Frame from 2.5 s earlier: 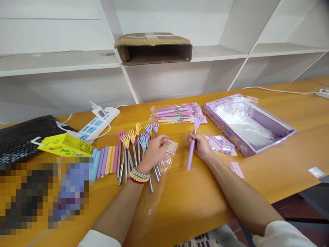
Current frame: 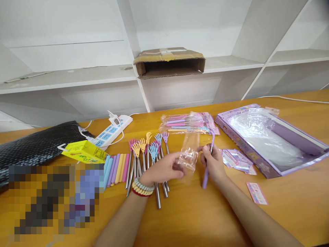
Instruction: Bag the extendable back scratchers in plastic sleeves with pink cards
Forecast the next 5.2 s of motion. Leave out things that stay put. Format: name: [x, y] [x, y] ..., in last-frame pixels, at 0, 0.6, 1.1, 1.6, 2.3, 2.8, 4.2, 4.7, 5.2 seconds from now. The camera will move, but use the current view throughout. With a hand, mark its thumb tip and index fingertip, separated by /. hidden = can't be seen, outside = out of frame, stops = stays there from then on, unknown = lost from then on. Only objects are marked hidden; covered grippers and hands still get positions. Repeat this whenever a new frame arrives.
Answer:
clear plastic sleeve: [190, 148] [185, 162] [165, 136] [177, 134] [163, 122] [166, 134] [154, 135] [163, 129] [160, 131]
purple back scratcher: hidden [218, 157] [206, 164] [200, 170] [198, 170] [198, 170] [191, 172] [193, 169] [188, 161]
left hand: [185, 175]/[191, 159] [150, 170]/[161, 159] [186, 157]/[183, 144] [184, 157]/[185, 152] [179, 146]/[180, 146] [180, 148]/[183, 150] [175, 145]/[178, 147] [178, 147]/[179, 149] [173, 145]/[173, 145]

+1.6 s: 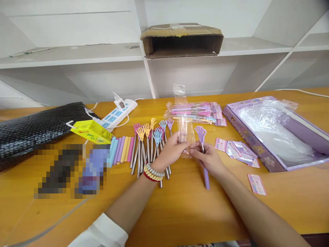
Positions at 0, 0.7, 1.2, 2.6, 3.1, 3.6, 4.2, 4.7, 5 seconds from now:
clear plastic sleeve: [182, 120] [170, 106] [172, 119] [160, 119] [170, 113] [166, 115] [146, 108] [143, 111] [148, 120]
purple back scratcher: [204, 156] [201, 157] [201, 156] [197, 154] [198, 151] [191, 144] [180, 131] [176, 133] [174, 139]
left hand: [188, 144]/[189, 139] [184, 132]/[185, 132] [185, 134]/[188, 137] [180, 130]/[183, 133] [184, 132]/[184, 135] [179, 130]/[178, 130] [174, 128]/[172, 125] [177, 127]/[177, 129] [173, 125]/[173, 128]
right hand: [191, 150]/[191, 149] [192, 149]/[192, 157] [194, 147]/[192, 156] [193, 150]/[199, 162] [195, 152]/[197, 158] [192, 148]/[200, 156] [190, 152]/[195, 154] [188, 156]/[189, 155] [188, 165]/[186, 157]

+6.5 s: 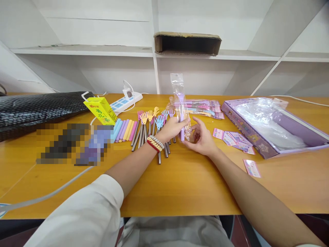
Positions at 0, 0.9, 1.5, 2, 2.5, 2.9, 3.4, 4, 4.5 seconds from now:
clear plastic sleeve: [181, 108] [190, 113] [190, 124] [191, 127] [182, 112] [178, 107] [176, 106] [178, 97] [180, 99]
purple back scratcher: [181, 117] [190, 113] [190, 122] [191, 124] [182, 107] [178, 104] [175, 104] [180, 102] [182, 106]
left hand: [191, 120]/[186, 127] [197, 126]/[192, 134] [196, 127]/[195, 136] [193, 125]/[195, 134] [189, 121]/[188, 126] [187, 120]/[186, 124] [189, 123]/[188, 121] [191, 129]/[191, 124] [193, 127]/[194, 126]
right hand: [184, 142]/[192, 118] [190, 134]/[194, 126] [190, 136]/[193, 125] [190, 136]/[190, 125] [194, 135]/[193, 121] [188, 137]/[186, 129] [192, 133]/[192, 132] [188, 137]/[188, 135] [191, 132]/[191, 133]

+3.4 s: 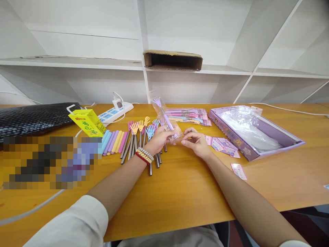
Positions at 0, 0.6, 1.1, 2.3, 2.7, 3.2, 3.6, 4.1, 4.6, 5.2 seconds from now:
clear plastic sleeve: [166, 117] [167, 108] [169, 110] [175, 104] [178, 107] [180, 108] [178, 118] [178, 121] stops
purple back scratcher: [164, 115] [169, 113] [171, 116] [177, 115] [178, 117] [180, 117] [178, 121] [177, 123] [177, 124] [178, 126]
left hand: [178, 133]/[178, 130] [181, 138]/[181, 133] [182, 137]/[184, 135] [184, 143]/[182, 139] [184, 145]/[181, 138] [185, 145]/[185, 138] [183, 145]/[183, 139] [184, 146]/[182, 140] [181, 146]/[181, 142] [178, 145]/[180, 141]

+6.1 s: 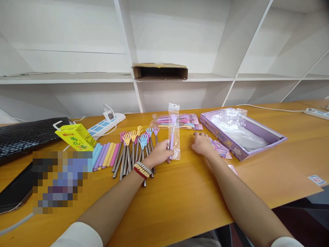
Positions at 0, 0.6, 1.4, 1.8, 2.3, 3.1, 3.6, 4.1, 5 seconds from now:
clear plastic sleeve: [174, 132] [175, 133] [166, 130] [157, 145] [161, 156] [155, 153] [156, 148] [154, 148] [160, 150]
purple back scratcher: [172, 134] [173, 136] [163, 133] [154, 146] [157, 156] [153, 151] [152, 148] [152, 148] [154, 151]
pink card: [198, 138] [197, 135] [193, 133] [189, 133] [183, 136] [192, 133] [194, 132] [179, 136] [184, 135]
left hand: [174, 153]/[174, 149] [174, 154]/[174, 150] [160, 155]/[161, 143] [147, 165]/[146, 156] [149, 170]/[152, 162] [143, 162]/[143, 154] [140, 157]/[133, 155] [140, 156]/[133, 155] [143, 161]/[135, 158]
right hand: [195, 144]/[195, 136] [199, 137]/[196, 131] [192, 134]/[189, 131] [188, 134]/[188, 136] [183, 138]/[186, 140] [189, 134]/[192, 137] [194, 131]/[194, 134] [181, 139]/[179, 138] [188, 135]/[185, 135]

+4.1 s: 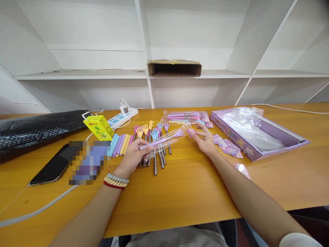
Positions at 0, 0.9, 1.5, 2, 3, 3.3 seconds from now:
pink card: [190, 131] [195, 130] [200, 129] stops
right hand: [192, 134]/[189, 133] [198, 130]/[195, 131] [200, 128]/[199, 128] [201, 127]/[202, 128] stops

